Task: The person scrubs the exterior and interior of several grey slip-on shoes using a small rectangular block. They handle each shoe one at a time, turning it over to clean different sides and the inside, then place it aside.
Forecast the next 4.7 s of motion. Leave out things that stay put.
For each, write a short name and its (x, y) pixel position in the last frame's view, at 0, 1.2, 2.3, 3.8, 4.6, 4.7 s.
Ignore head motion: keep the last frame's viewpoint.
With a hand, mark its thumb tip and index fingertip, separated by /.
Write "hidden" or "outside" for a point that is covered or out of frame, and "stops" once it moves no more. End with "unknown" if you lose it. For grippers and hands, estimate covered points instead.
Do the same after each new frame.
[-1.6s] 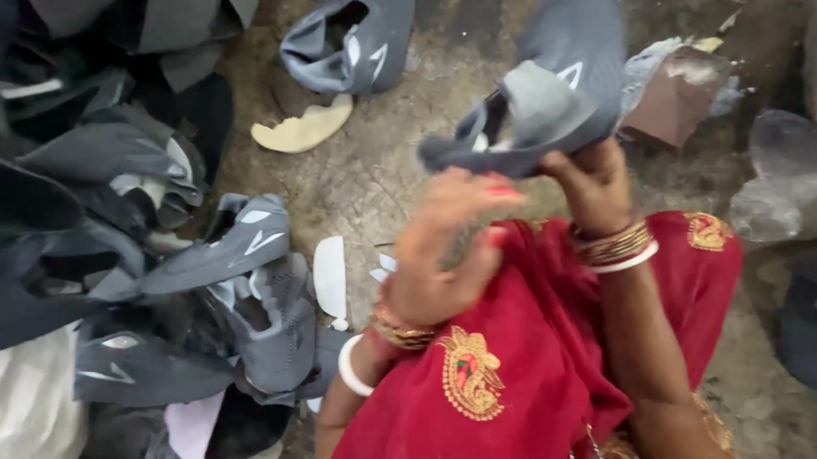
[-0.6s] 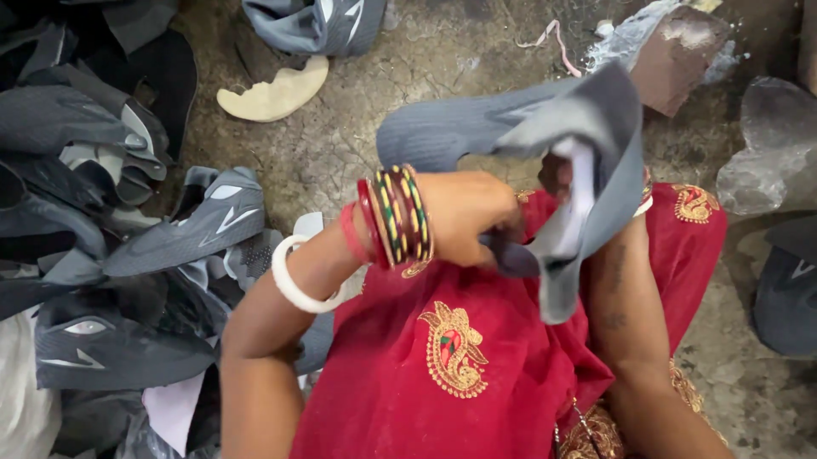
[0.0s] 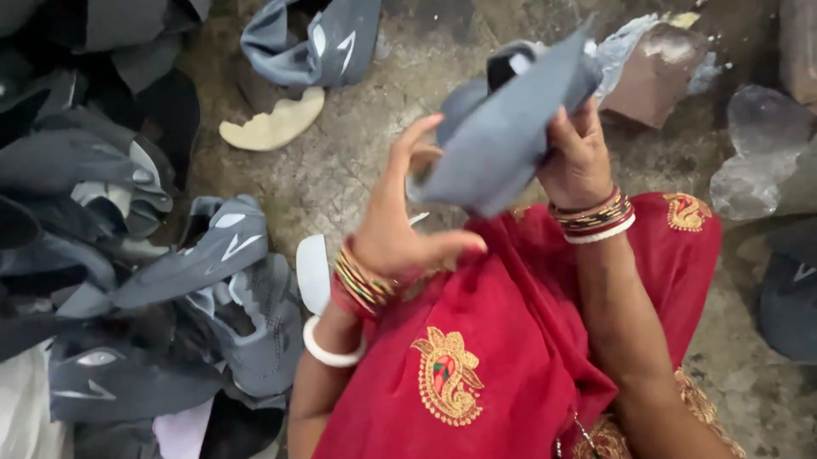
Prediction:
grey slip-on shoe upper: (508, 128) (507, 103) (495, 182) (534, 91) (515, 100) (503, 104)
left hand: (484, 237)/(457, 164) (493, 255)/(496, 241) (467, 147)/(461, 136) (436, 168)/(423, 159) (478, 181)/(490, 146) (467, 181)/(496, 147)
right hand: (563, 122)/(559, 79) (530, 127)/(561, 59) (513, 168)/(490, 117) (556, 132)/(556, 84) (565, 121)/(521, 88) (575, 120)/(529, 76)

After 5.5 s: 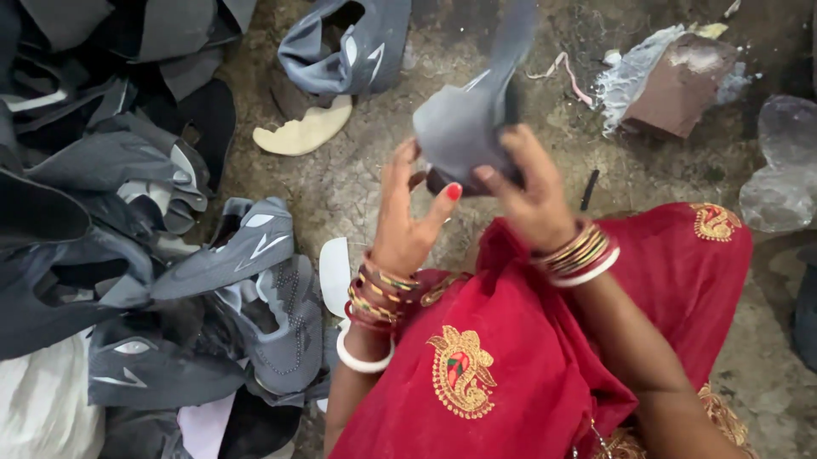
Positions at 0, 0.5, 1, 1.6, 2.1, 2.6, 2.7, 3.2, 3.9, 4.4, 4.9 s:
grey slip-on shoe upper: (475, 115) (489, 162) (436, 122) (459, 63) (457, 55) (471, 51) (474, 51) (486, 42) (481, 75) (458, 93) (446, 91)
small brown rectangular block: (679, 84) (679, 84) (679, 84) (679, 84) (694, 57) (693, 29) (678, 29) (489, 70) (481, 114) (472, 109) (462, 103)
curved white foam piece: hidden hidden (462, 242) outside stops
left hand: (459, 197)/(437, 148) (402, 180)/(391, 143) (375, 152)/(361, 124) (406, 121)/(420, 115) (417, 52)/(422, 53) (428, 45)/(447, 40) (429, 44)/(435, 33) (449, 45)/(456, 44) (451, 96)/(453, 65) (422, 107)/(420, 94) (423, 113)/(418, 98)
right hand: (479, 172)/(479, 140) (457, 174)/(443, 152) (484, 208)/(480, 204) (555, 87)/(557, 50) (603, 69)/(670, 11) (661, 68)/(695, 5) (661, 64)/outside (494, 116)/(476, 84) (479, 110)/(470, 79) (483, 104)/(476, 87) (465, 122)/(453, 92)

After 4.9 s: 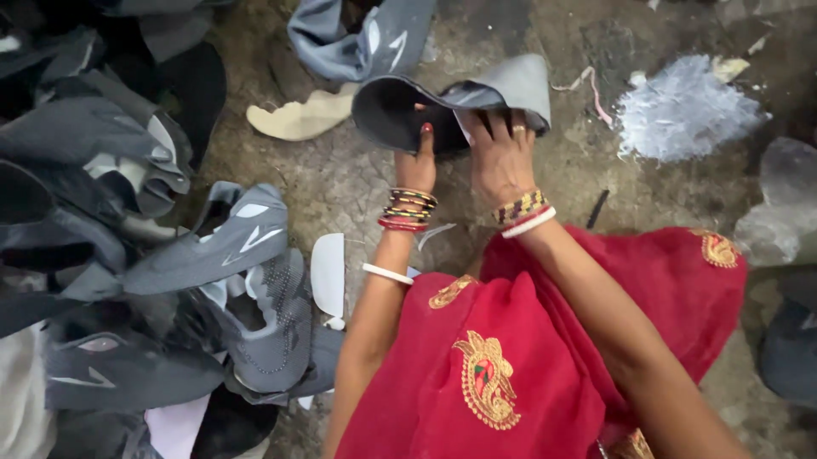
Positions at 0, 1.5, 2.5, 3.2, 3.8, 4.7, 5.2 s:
grey slip-on shoe upper: (453, 106) (492, 94) (564, 43) (565, 47) (511, 88) (424, 141) (438, 127)
small brown rectangular block: (479, 128) hidden hidden (534, 127) (624, 176) (470, 59) (447, 87)
left hand: (427, 126)/(422, 108) (447, 135)/(433, 114) (549, 30)/outside (549, 62)/(556, 7) (480, 135)/(468, 89) (458, 190)/(450, 146) (448, 185)/(448, 153)
right hand: (475, 144)/(466, 112) (505, 139)/(494, 102) (502, 121)/(492, 91) (511, 155)/(498, 130) (648, 193)/(650, 138) (506, 55)/(458, 47) (443, 131)/(423, 90)

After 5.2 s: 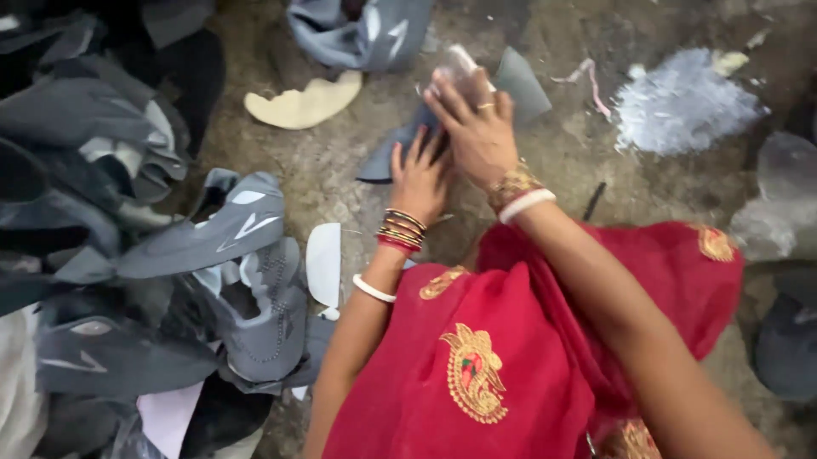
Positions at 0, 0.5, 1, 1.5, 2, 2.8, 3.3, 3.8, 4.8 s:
grey slip-on shoe upper: (447, 121) (444, 125) (447, 124) (427, 141) (470, 135) (487, 112) (468, 121) (469, 149) hidden
grey slip-on shoe upper: (357, 29) (357, 29) (357, 29) (357, 29) (357, 29) (357, 29) (357, 29) (357, 29) (400, 13)
small brown rectangular block: (457, 79) (520, 66) (604, 111) (520, 88) (533, 62) (486, 131) (500, 26) (667, 140) (640, 145)
left hand: (456, 179)/(457, 147) (448, 161)/(453, 136) (438, 149)/(439, 139) (439, 150)/(437, 145) (446, 135)/(444, 122) (437, 157)/(448, 135) (442, 161)/(443, 133) (459, 152)/(435, 121) (430, 86)/(394, 30)
right hand: (453, 125)/(432, 83) (513, 116)/(494, 73) (590, 129)/(611, 79) (523, 113)/(514, 65) (520, 107)/(510, 60) (487, 170)/(462, 132) (506, 90)/(481, 54) (674, 155)/(692, 110) (643, 159)/(660, 119)

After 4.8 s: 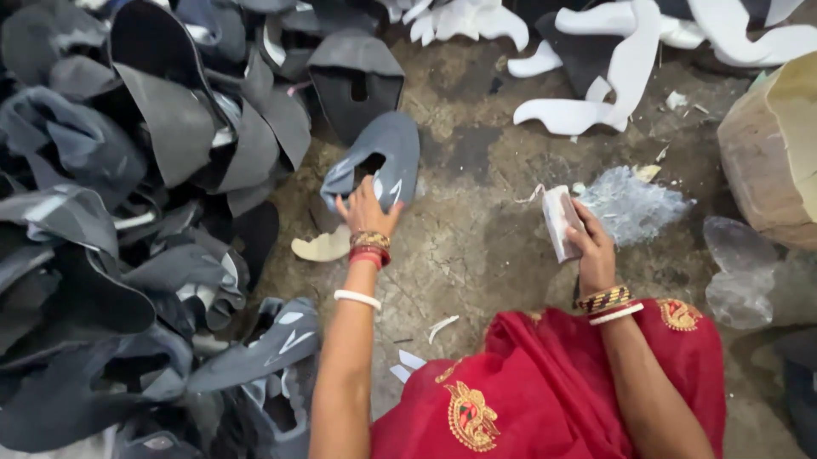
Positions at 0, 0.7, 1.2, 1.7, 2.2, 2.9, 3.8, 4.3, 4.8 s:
grey slip-on shoe upper: (374, 163) (397, 200) (469, 211) (472, 205) (480, 209) (492, 204) (500, 218) (469, 217) (471, 227)
small brown rectangular block: (564, 223) (586, 206) stops
left hand: (400, 205)/(369, 173) (410, 237)/(399, 228) (449, 249)/(451, 246) (498, 303)/(485, 247) (514, 297)/(506, 266) (482, 264)/(468, 264) (491, 296)/(485, 230) (463, 250)/(435, 232) (472, 300)/(469, 263)
right hand: (569, 233)/(574, 202) (521, 238)/(535, 207) (530, 240)/(519, 241) (542, 215)/(507, 201) (556, 206)/(518, 201) (536, 214)/(540, 238) (577, 190)/(524, 201) (531, 230)/(482, 207) (527, 221)/(486, 200)

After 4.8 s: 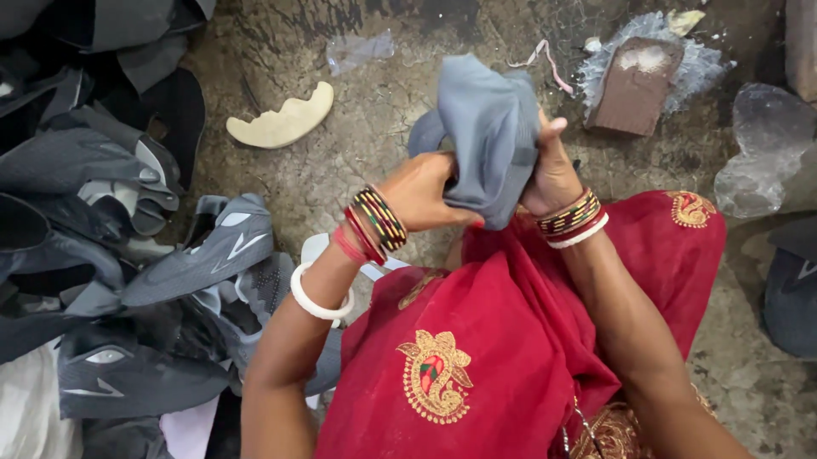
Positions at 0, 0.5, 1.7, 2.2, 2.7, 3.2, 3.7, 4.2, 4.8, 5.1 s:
grey slip-on shoe upper: (483, 138) (492, 123) (498, 130) (484, 130) (477, 128) (467, 124) (482, 133) (472, 149) (508, 141) (557, 103)
left hand: (479, 229)/(474, 177) (462, 181)/(466, 160) (494, 172)/(469, 120) (484, 183)/(481, 124) (463, 173)/(440, 153) (458, 156)/(443, 144) (489, 175)/(479, 127) (509, 233)/(526, 194) (451, 241)/(463, 226) (447, 239)/(443, 227)
right hand: (562, 126)/(501, 88) (566, 102)/(508, 90) (560, 115)/(540, 71) (535, 137)/(534, 74) (556, 129)/(515, 84) (537, 141)/(474, 108) (556, 134)/(474, 115) (527, 122)/(501, 110) (580, 99)/(550, 75) (643, 91)/(604, 70)

